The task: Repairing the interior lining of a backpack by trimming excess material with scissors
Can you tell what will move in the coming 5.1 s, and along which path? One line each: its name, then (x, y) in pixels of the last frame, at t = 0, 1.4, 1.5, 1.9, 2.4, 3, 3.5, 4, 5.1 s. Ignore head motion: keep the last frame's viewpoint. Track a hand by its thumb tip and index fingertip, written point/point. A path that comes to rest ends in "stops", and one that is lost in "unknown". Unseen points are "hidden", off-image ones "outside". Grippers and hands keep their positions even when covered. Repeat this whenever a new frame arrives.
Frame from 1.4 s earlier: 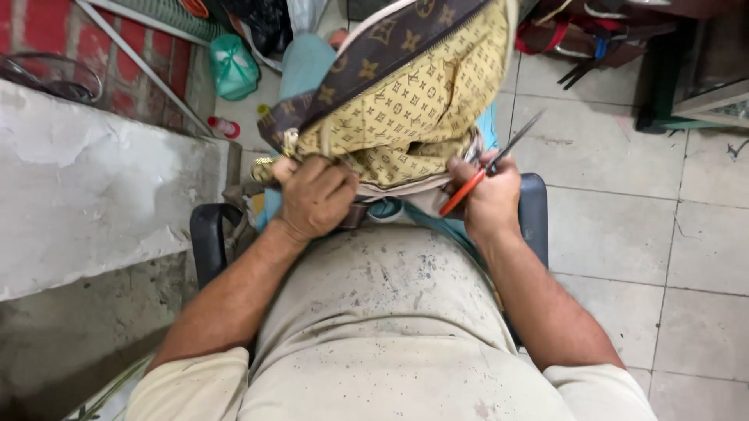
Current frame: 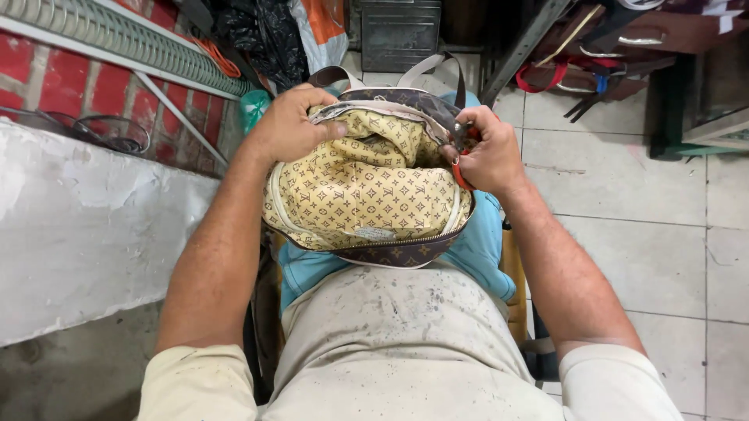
brown monogram backpack with yellow lining: (372, 178) (380, 186) (380, 186) (381, 190) (389, 174) (342, 181) (338, 186) (331, 177) (336, 174)
orange-handled scissors: (462, 150) (460, 129) (461, 131) (452, 139) (561, 133) (477, 232) (424, 232) stops
left hand: (348, 130)/(343, 106) (409, 116)/(429, 95) (411, 126)/(434, 100) (416, 141)/(431, 114) (412, 143)/(418, 127) (372, 174)/(366, 188) (368, 214)/(361, 225) (333, 159)/(326, 158) (340, 151)/(352, 126)
right hand: (447, 148)/(458, 129) (435, 149)/(451, 117) (436, 150)/(450, 119) (432, 175)/(446, 133) (503, 130)/(545, 99) (478, 249)/(474, 214) (412, 207)/(404, 198) (378, 171)/(375, 158) (369, 161)/(366, 145)

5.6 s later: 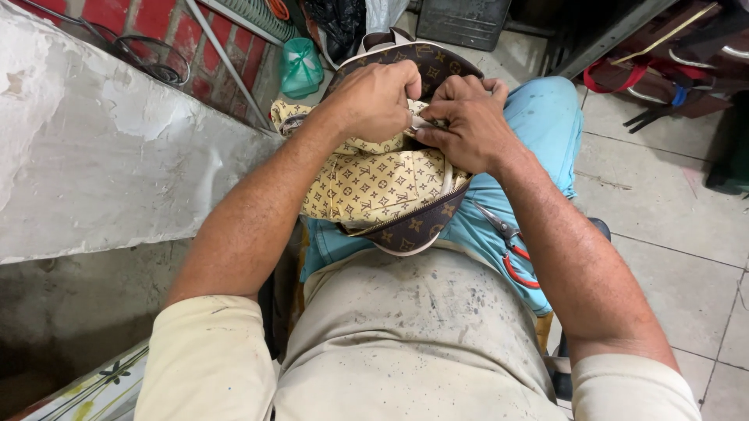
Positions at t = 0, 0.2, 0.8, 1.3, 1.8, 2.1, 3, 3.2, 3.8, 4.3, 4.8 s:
brown monogram backpack with yellow lining: (386, 150) (385, 150) (389, 164) (384, 159) (383, 155) (384, 159) (374, 175) (371, 171) (370, 168) (390, 164) (387, 164)
left hand: (393, 114)/(413, 101) (396, 111)/(413, 99) (408, 151)/(414, 133) (406, 151)/(411, 149) (423, 140)/(405, 151) (423, 162)/(404, 165) (387, 214)/(371, 228) (388, 215)/(371, 229) (383, 188)/(375, 204) (366, 128)/(397, 114) (345, 123)/(363, 99)
right hand: (418, 133)/(421, 129) (416, 132)/(425, 132) (434, 173)/(435, 148) (425, 164)/(434, 155) (424, 157)/(445, 140) (422, 170)/(431, 156) (411, 205)/(418, 174) (406, 178)/(415, 170) (404, 172)/(420, 153) (442, 137)/(454, 133) (462, 135)/(473, 126)

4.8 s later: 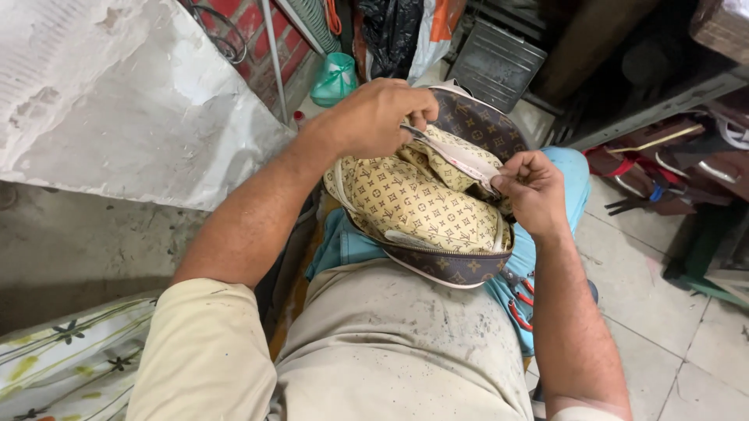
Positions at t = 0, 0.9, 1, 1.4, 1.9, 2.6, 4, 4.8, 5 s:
brown monogram backpack with yellow lining: (427, 185) (426, 191) (427, 190) (424, 183) (435, 181) stops
left hand: (406, 139)/(429, 123) (421, 122)/(440, 111) (423, 122)/(436, 112) (418, 127)/(423, 123) (413, 133)/(416, 128) (410, 133)/(412, 124) (452, 165)/(467, 158) (435, 196)/(433, 203) (439, 185)/(440, 182)
right hand: (494, 177)/(507, 172) (498, 173)/(508, 169) (497, 173)/(507, 169) (493, 177)/(507, 172) (493, 180)/(509, 177) (482, 187)/(494, 175) (458, 178)/(464, 177) (456, 204)/(453, 208) (452, 193)/(455, 195)

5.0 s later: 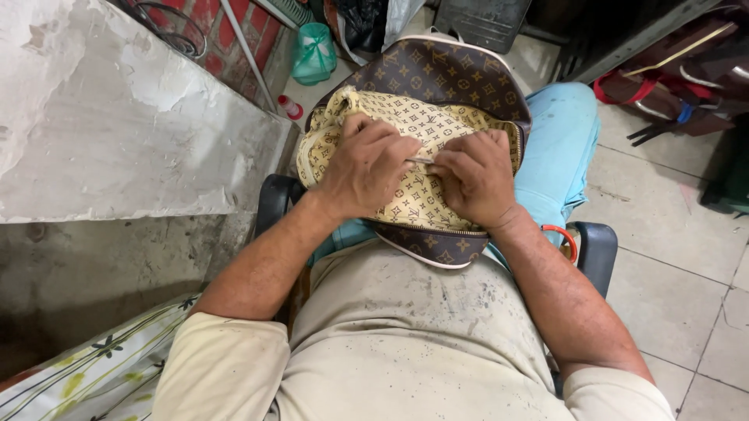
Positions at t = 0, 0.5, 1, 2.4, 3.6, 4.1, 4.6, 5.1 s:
brown monogram backpack with yellow lining: (415, 150) (418, 155) (414, 154) (427, 147) (429, 148) (431, 145) (422, 153) (415, 148)
orange-handled scissors: (557, 239) (557, 239) (557, 239) (557, 239) (557, 239) (557, 239) (533, 249) (573, 247)
left hand: (414, 156)/(414, 152) (431, 113)/(438, 84) (385, 90)/(415, 76) (447, 110)/(449, 119) (451, 108)/(454, 116) (456, 131)/(478, 129) (430, 172)/(437, 189) (423, 165)/(427, 181)
right hand: (432, 160)/(437, 161) (452, 127)/(448, 125) (466, 113)/(464, 118) (486, 146)/(496, 119) (476, 140)/(485, 124) (515, 157)/(544, 132) (537, 264)/(531, 236) (571, 273)/(562, 232)

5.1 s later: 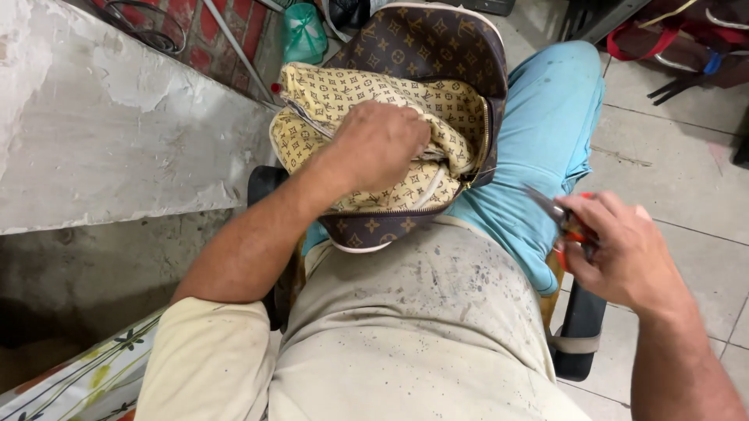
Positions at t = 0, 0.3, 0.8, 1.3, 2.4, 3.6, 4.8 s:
brown monogram backpack with yellow lining: (392, 126) (395, 125) (390, 125) (387, 125) (377, 125) (371, 134) (369, 131)
orange-handled scissors: (566, 222) (512, 172) (490, 171) (483, 170) (467, 159) (458, 140) (418, 171)
left hand: (401, 144)/(407, 161) (421, 133)/(420, 142) (406, 147)/(396, 164) (388, 146)/(395, 163) (404, 132)/(396, 138) (416, 117)/(417, 120) (387, 158)/(377, 189)
right hand: (569, 249)/(558, 206) (512, 196)/(514, 154) (516, 171)/(516, 172) (504, 183)/(504, 170) (488, 171)/(487, 144) (482, 156)/(479, 124) (457, 162)/(452, 157)

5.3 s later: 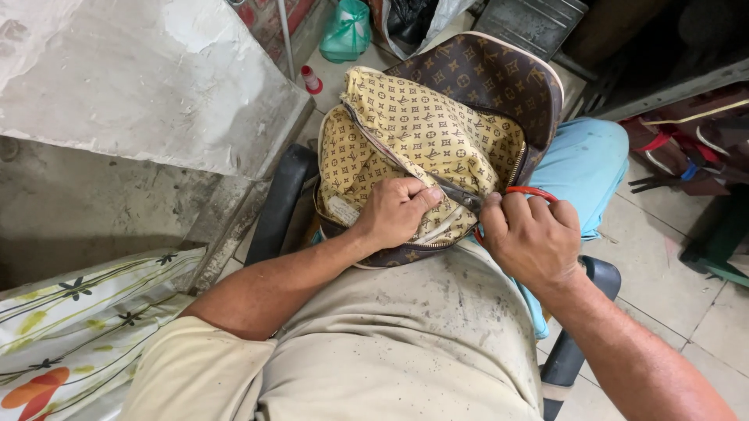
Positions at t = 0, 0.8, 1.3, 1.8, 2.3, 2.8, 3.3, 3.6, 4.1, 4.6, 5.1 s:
brown monogram backpack with yellow lining: (431, 146) (431, 149) (419, 151) (409, 154) (406, 154) (405, 154) (405, 156) stops
orange-handled scissors: (480, 205) (474, 203) (466, 193) (474, 203) (485, 211) (490, 208) (480, 197) (483, 202) (491, 207) (484, 201) (476, 190)
left hand: (436, 190)/(425, 214) (438, 185)/(423, 214) (440, 186)/(424, 212) (439, 193)/(423, 217) (439, 201)/(423, 221) (440, 200)/(426, 220) (442, 203)/(428, 222) (443, 209)/(429, 228) (444, 210)/(429, 229) (451, 212)/(437, 226) (448, 213)/(435, 228)
right hand: (498, 204)/(498, 201) (497, 213)/(495, 198) (489, 206)/(485, 186) (486, 214)/(490, 192) (483, 224)/(498, 206) (499, 223)/(501, 205) (494, 213)/(500, 197) (491, 219)/(496, 193) (496, 224)/(503, 202) (496, 214)/(497, 195) (488, 204)/(488, 181)

